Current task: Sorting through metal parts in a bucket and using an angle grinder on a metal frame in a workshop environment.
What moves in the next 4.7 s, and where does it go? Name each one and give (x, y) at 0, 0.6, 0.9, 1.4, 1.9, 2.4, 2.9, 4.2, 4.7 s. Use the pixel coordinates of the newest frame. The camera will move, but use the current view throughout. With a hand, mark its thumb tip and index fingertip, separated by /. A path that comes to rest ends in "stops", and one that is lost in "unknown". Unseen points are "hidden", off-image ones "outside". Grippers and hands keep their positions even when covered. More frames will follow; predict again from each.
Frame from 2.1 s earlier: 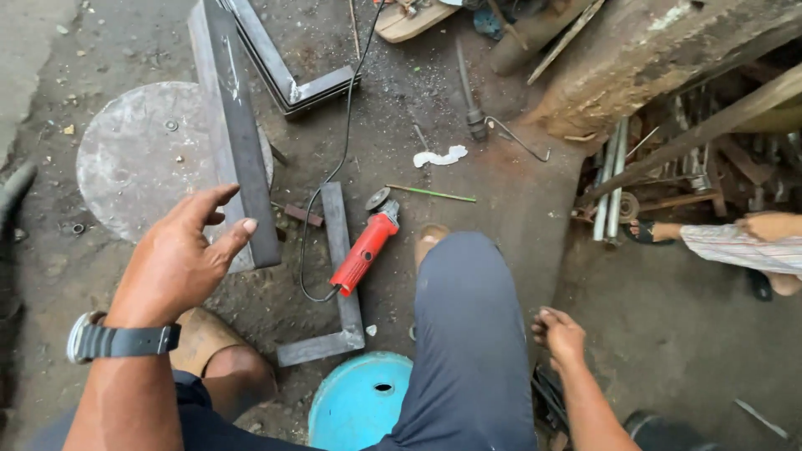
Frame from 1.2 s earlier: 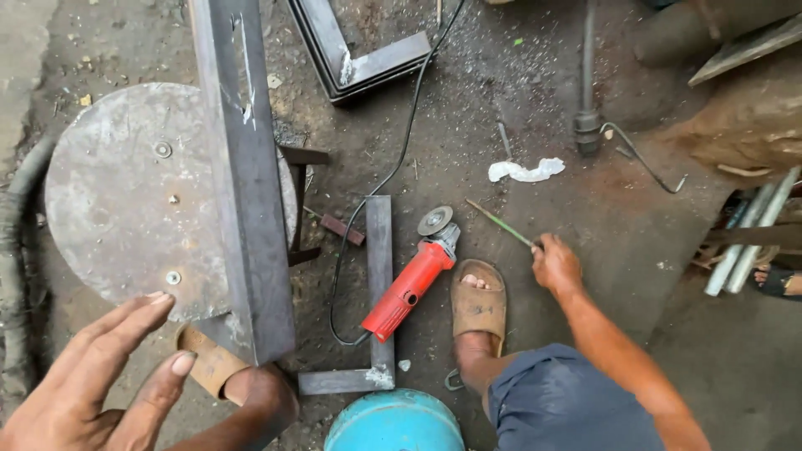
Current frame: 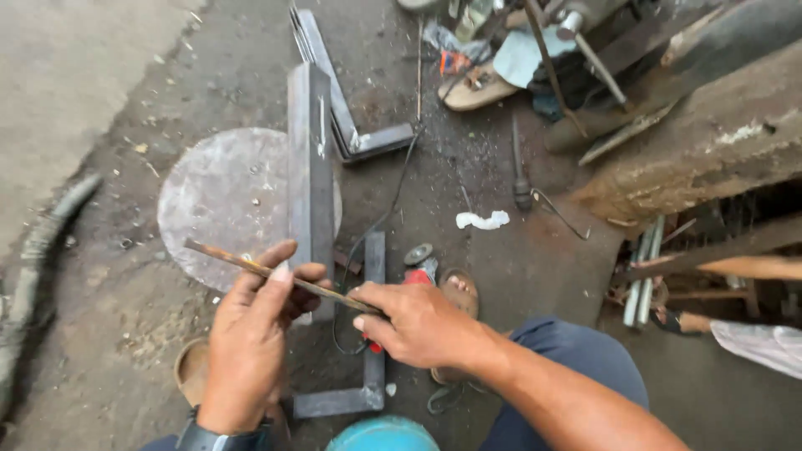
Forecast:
short green rusty metal rod: (288, 279) (292, 281) (299, 274) (303, 266) (316, 263) (327, 257) (319, 256) (401, 190) (401, 190)
left hand: (283, 272)/(292, 247) (286, 264)/(291, 257) (288, 265)/(299, 246) (287, 263)/(291, 253) (299, 263)/(302, 249) (297, 262)/(299, 236) (290, 258)/(278, 230) (295, 266)/(295, 242) (305, 263)/(300, 239)
right hand: (360, 325)/(350, 307) (363, 333)/(351, 303) (364, 326)/(350, 306) (366, 320)/(354, 301) (368, 323)/(362, 307) (369, 324)/(354, 307) (364, 322)/(356, 305) (521, 200)/(543, 181) (391, 333)/(389, 305)

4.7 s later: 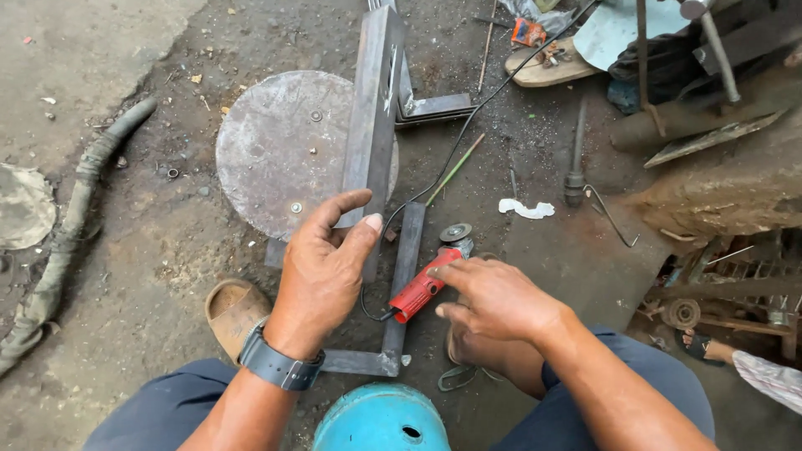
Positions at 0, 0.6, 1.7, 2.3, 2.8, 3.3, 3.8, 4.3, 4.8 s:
left hand: (373, 224)/(366, 199) (377, 228)/(371, 203) (378, 229)/(373, 203) (378, 230)/(375, 204) (378, 228)/(372, 202) (376, 231)/(373, 206) (422, 337)/(414, 320) (364, 286)/(364, 291) (401, 359)/(391, 316)
right hand: (437, 311)/(436, 282) (438, 310)/(434, 278) (435, 317)/(433, 289) (433, 321)/(433, 292) (433, 320)/(429, 290) (433, 318)/(431, 288) (391, 252)/(388, 232) (357, 230)/(357, 218) (390, 235)/(389, 223)

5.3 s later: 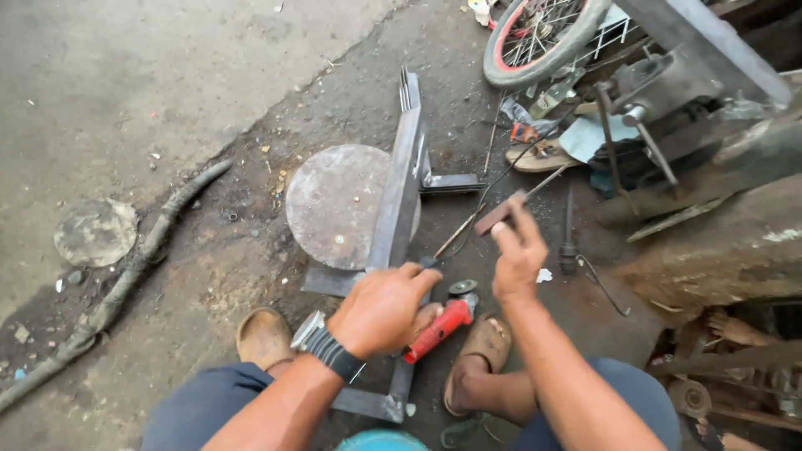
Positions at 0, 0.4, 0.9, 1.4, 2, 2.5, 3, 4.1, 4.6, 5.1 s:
brown metal block with thin shaft: (504, 210) (547, 211) (503, 217) (503, 227) (505, 232) (522, 251) hidden (515, 262) stops
left hand: (442, 310)/(443, 276) (448, 337)/(453, 305) (454, 320)/(458, 290) (442, 321)/(445, 287) (443, 327)/(446, 293) (440, 331)/(444, 294) (439, 331)/(445, 295) (437, 332)/(448, 295) (437, 325)/(446, 289) (437, 314)/(443, 274)
right hand: (496, 227)/(512, 201) (540, 223)/(552, 211) (491, 231)/(500, 208) (490, 244)/(500, 217) (496, 239)/(507, 216) (541, 231)/(561, 220) (531, 223)/(547, 207) (604, 423)/(607, 422) (685, 286)/(695, 269) (453, 311)/(447, 278)

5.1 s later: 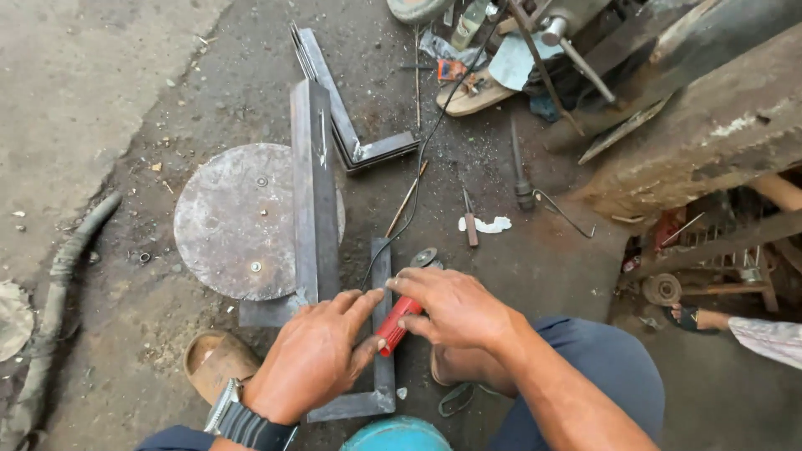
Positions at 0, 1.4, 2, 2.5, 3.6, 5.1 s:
left hand: (381, 343)/(379, 292) (399, 359)/(393, 301) stops
right hand: (404, 326)/(389, 289) (399, 336)/(396, 316) (397, 338)/(398, 320) stops

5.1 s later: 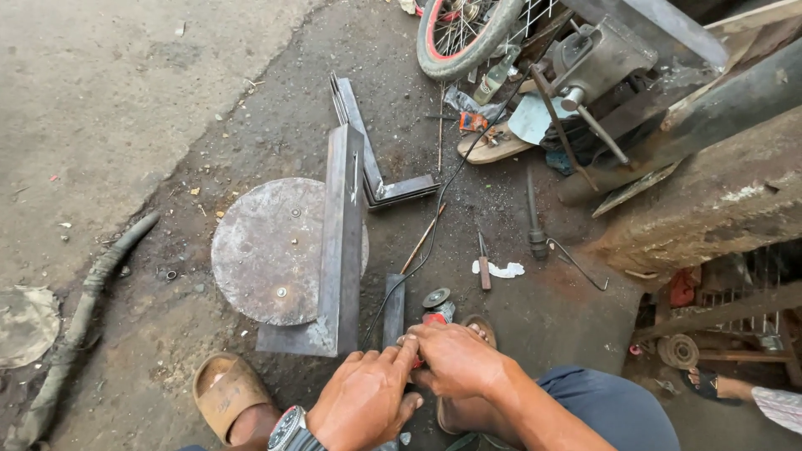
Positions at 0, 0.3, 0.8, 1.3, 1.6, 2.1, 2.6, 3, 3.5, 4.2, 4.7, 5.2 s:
long bent yellowish metal rod: hidden hidden hidden hidden hidden hidden (779, 404) (540, 359) (494, 323) (546, 314) (585, 182) (297, 262)
left hand: (418, 402)/(413, 341) (419, 401)/(414, 341) (420, 402)/(414, 341) (420, 401)/(414, 340) (421, 401)/(414, 341) (420, 401)/(414, 341) (424, 398)/(425, 332) (422, 396)/(426, 339) (401, 382)/(400, 334) (421, 382)/(425, 332) (417, 380)/(420, 327) (368, 280)/(376, 255)
right hand: (417, 376)/(417, 357) (416, 374)/(420, 359) (415, 374)/(417, 355) (416, 376)/(419, 357) (416, 374)/(420, 357) (418, 375)/(421, 358) (626, 377)/(626, 351) outside/(612, 449) (525, 374)/(527, 366) (565, 382)/(562, 376) (647, 294)/(634, 291) (438, 310)/(418, 302)

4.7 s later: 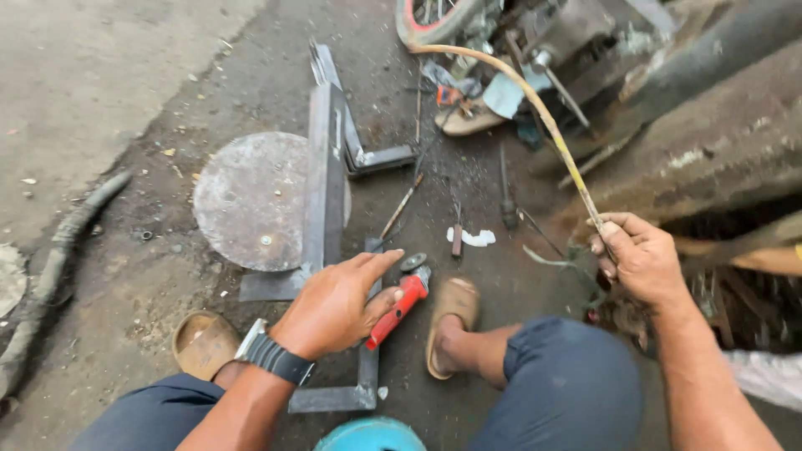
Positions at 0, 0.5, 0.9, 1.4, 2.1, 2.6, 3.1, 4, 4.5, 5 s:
long bent yellowish metal rod: (549, 123) (286, 191) (259, 199) (257, 207) (238, 196) (291, 124) (421, 54) (393, 90) stops
left hand: (397, 294)/(400, 252) (353, 204)/(359, 186) (268, 185)/(273, 179) (240, 186)/(243, 178) (281, 188)/(283, 187) (308, 189)/(302, 180) (333, 202)/(332, 188) (367, 229)/(362, 211) (377, 240)/(373, 219) (388, 256)/(387, 232)
right hand: (599, 227)/(589, 227) (417, 240)/(398, 235) (457, 238)/(434, 238) (468, 235)/(445, 229) (437, 263)/(429, 259) (436, 238)/(430, 241) (480, 181)/(481, 169) (419, 297)/(409, 268) (423, 327)/(409, 294) (411, 339)/(396, 304)

